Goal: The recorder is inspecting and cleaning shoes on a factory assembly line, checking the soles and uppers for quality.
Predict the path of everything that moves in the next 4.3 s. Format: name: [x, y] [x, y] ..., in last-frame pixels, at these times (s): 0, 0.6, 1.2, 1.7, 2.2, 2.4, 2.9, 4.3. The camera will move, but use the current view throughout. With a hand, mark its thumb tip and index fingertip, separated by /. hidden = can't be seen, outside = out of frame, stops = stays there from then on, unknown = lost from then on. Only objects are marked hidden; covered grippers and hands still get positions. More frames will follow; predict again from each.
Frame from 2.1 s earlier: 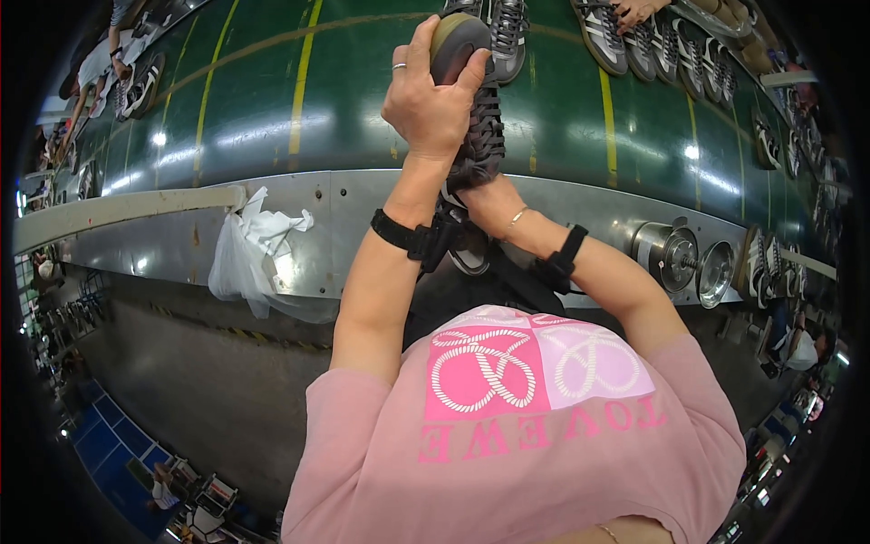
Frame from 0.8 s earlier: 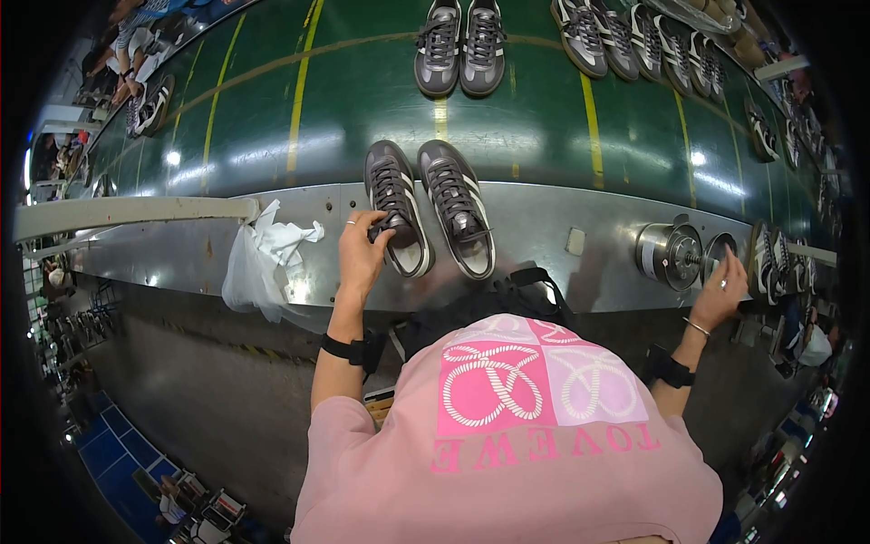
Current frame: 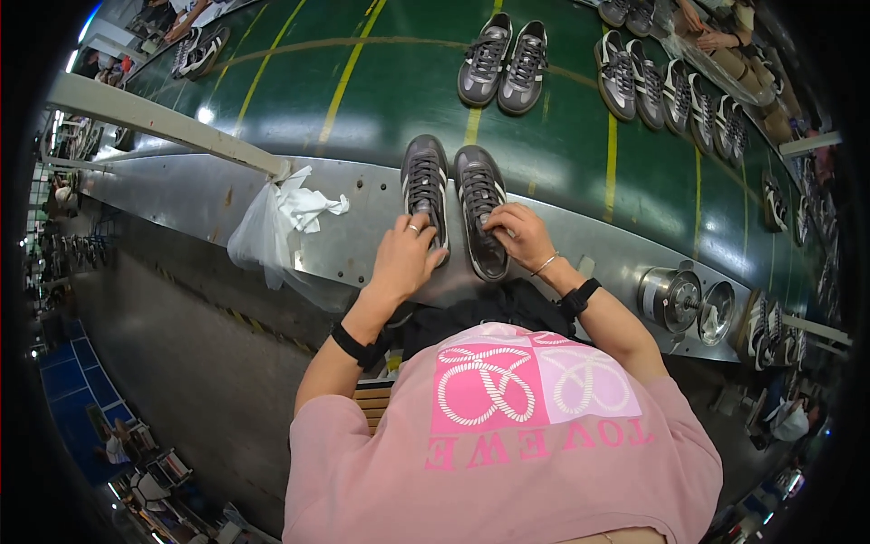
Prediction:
grey sneaker with white stripes: [426, 194] [426, 199] [430, 192] [424, 210] [426, 220] [447, 207] stops
grey sneaker with white stripes: [481, 208] [482, 208] [481, 191] [491, 203] [494, 203] [499, 196] [507, 193] [500, 201]
left hand: [443, 253]/[431, 233] [451, 269]/[434, 238] [454, 263]/[440, 231] [420, 251]/[400, 215] [417, 235]/[415, 215] [437, 224]/[445, 217] [443, 230]/[454, 224] [436, 213]/[424, 196]
right hand: [494, 233]/[491, 223] [490, 263]/[493, 238] [475, 266]/[489, 251] [489, 252]/[512, 212] [504, 231]/[502, 216] [511, 215]/[494, 215] [515, 217]/[500, 213] [514, 221]/[525, 194]

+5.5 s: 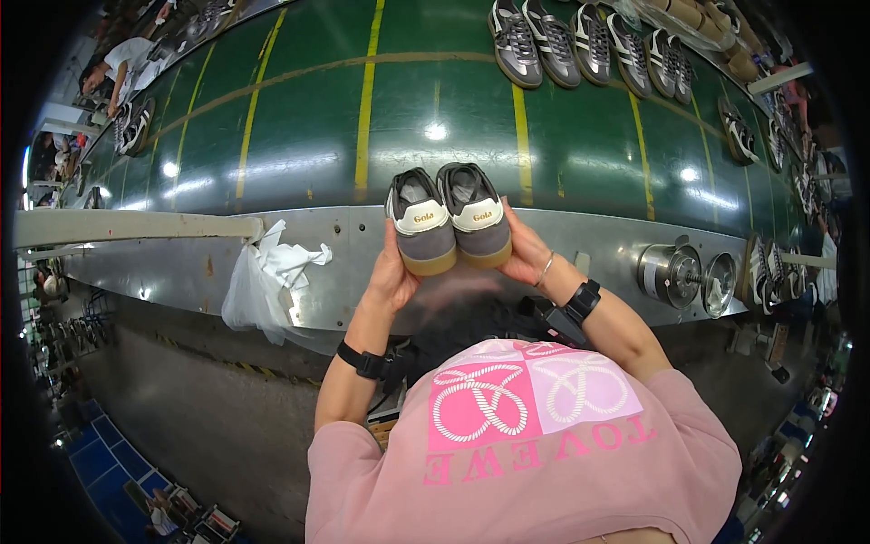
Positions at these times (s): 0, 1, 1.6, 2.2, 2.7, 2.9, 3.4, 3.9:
grey sneaker with white stripes: [420, 222] [396, 233] [315, 113] [302, 57] stops
grey sneaker with white stripes: [474, 214] [446, 243] [369, 112] [336, 41] stops
grey sneaker with white stripes: [552, 44] [552, 44] [552, 44] [544, 32] [520, 36] [477, 59] [418, 240] [417, 265]
grey sneaker with white stripes: [515, 44] [515, 44] [515, 44] [506, 39] [484, 59] [461, 107] [460, 243] [452, 241]
left hand: [386, 222]/[423, 219] [450, 278]/[425, 231] [354, 111]/[339, 95] [508, 38]/[515, 16] [486, 48]/[490, 39] [447, 90]/[441, 75] [441, 271]/[443, 275] [401, 280]/[394, 285]
right hand: [503, 198]/[465, 208] [503, 229]/[506, 254] [502, 230]/[506, 259] [505, 236]/[513, 266] [513, 238]/[521, 264] [514, 235]/[523, 263] [519, 229]/[520, 253] [481, 256]/[476, 234]

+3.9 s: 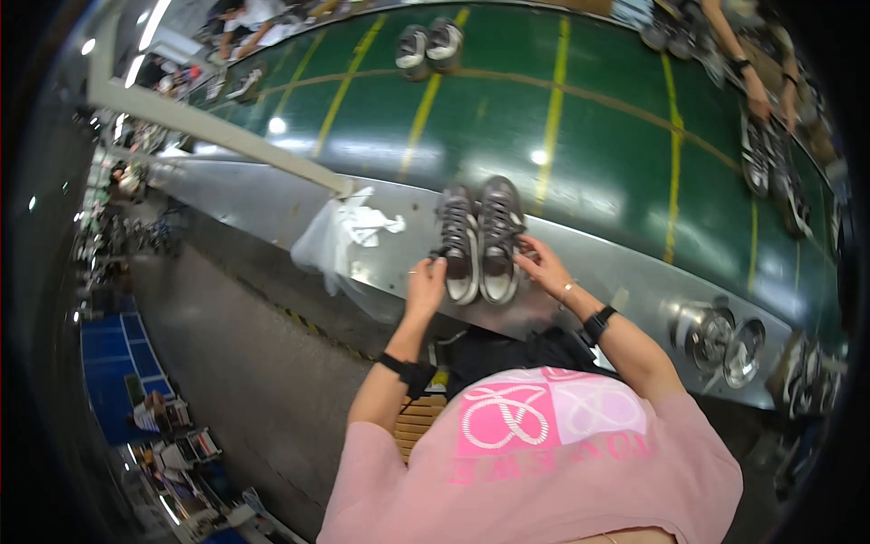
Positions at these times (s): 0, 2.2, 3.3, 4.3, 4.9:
grey sneaker with white stripes: [458, 243] [454, 243] [452, 213] [454, 234] [450, 257]
grey sneaker with white stripes: [499, 238] [503, 234] [502, 215] [496, 223] [496, 223]
small beige eraser block: [620, 298] hidden hidden [621, 296] [585, 255]
left hand: [444, 258]/[438, 264] [490, 286]/[482, 275] [439, 203]/[447, 205] [459, 315]/[461, 297] [441, 312]/[443, 275]
right hand: [520, 258]/[523, 240] [510, 276]/[505, 275] [515, 193]/[519, 194] [614, 300]/[631, 287] [584, 263]/[590, 249]

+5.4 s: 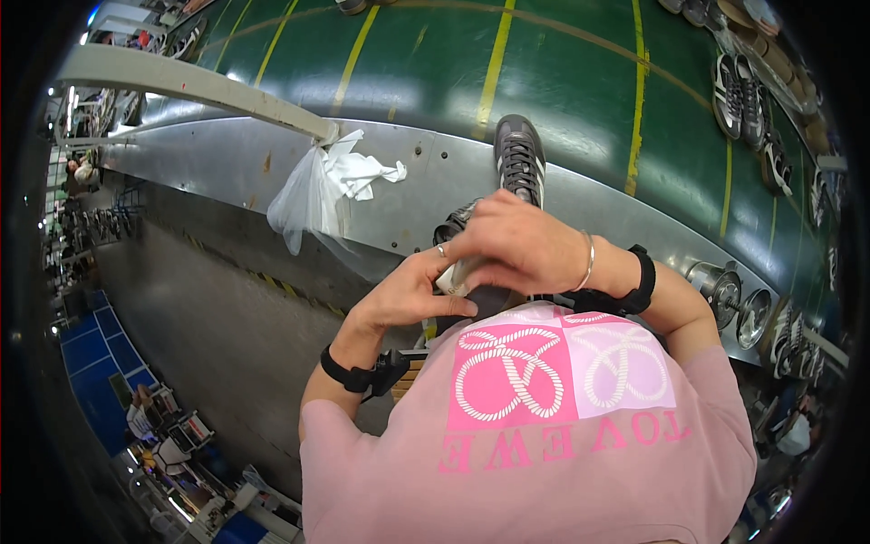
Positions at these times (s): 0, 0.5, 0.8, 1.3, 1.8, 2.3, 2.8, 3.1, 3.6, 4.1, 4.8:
grey sneaker with white stripes: [465, 252] [452, 243] [454, 232] [463, 232] [468, 233] [466, 232] [470, 228] [474, 231] [465, 226] [472, 183] [461, 171]
grey sneaker with white stripes: [519, 170] [519, 170] [519, 170] [519, 170] [519, 170] [519, 170] [519, 170] [519, 170] [519, 170] [519, 170] [509, 187]
small beige eraser block: hidden hidden hidden [477, 248] [478, 251] [481, 252] [482, 245] [496, 230] [475, 252] [603, 233] [635, 256]
left hand: [475, 314]/[486, 265] [473, 294]/[480, 261] [471, 289]/[480, 258] [472, 288]/[480, 254] [476, 288]/[485, 256] [476, 290]/[487, 254] [478, 284]/[487, 250] [477, 283]/[486, 250] [472, 288]/[483, 257] [446, 257]/[451, 224] [489, 134]/[480, 122]
right hand: [476, 276]/[456, 250] [470, 278]/[452, 274] [467, 279]/[453, 273] [497, 260]/[478, 248] [494, 252]/[480, 241] [500, 256]/[482, 246] [501, 248]/[487, 239] [511, 242]/[499, 232] [493, 263]/[480, 257] [597, 234]/[600, 224] [743, 326]/[756, 321]

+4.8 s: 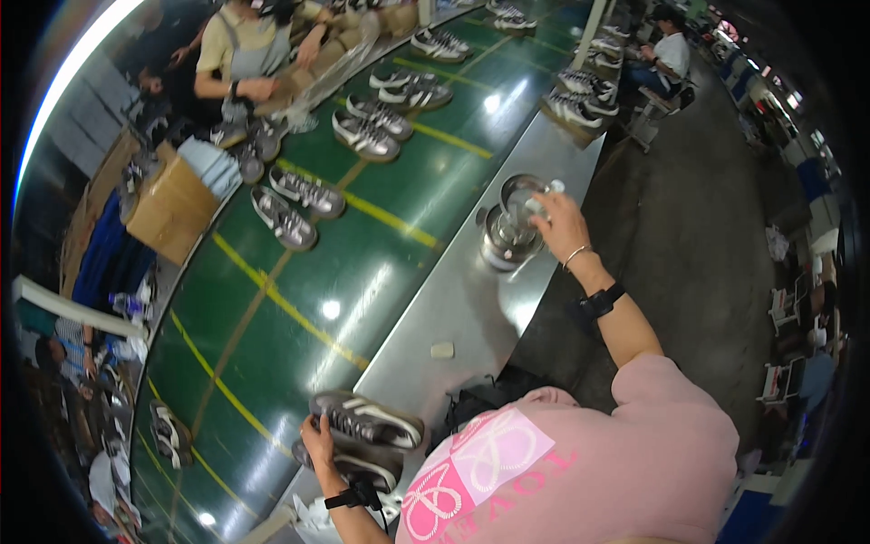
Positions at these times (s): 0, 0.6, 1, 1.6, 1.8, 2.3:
grey sneaker with white stripes: [367, 422] [366, 424] [318, 420] [329, 405] [327, 409] [330, 402]
small white cleaning wad: [541, 201] [541, 195] [408, 331] hidden hidden hidden
left hand: [323, 416]/[313, 415] [320, 400]/[304, 399] [284, 400]/[260, 412] [304, 400]/[279, 417] [296, 405]/[274, 422] [303, 400]/[280, 416]
right hand: [537, 218]/[534, 199] [536, 210]/[530, 206] [425, 331]/[411, 330] [388, 406]/[389, 404] [384, 402]/[376, 399] [400, 400]/[392, 399]

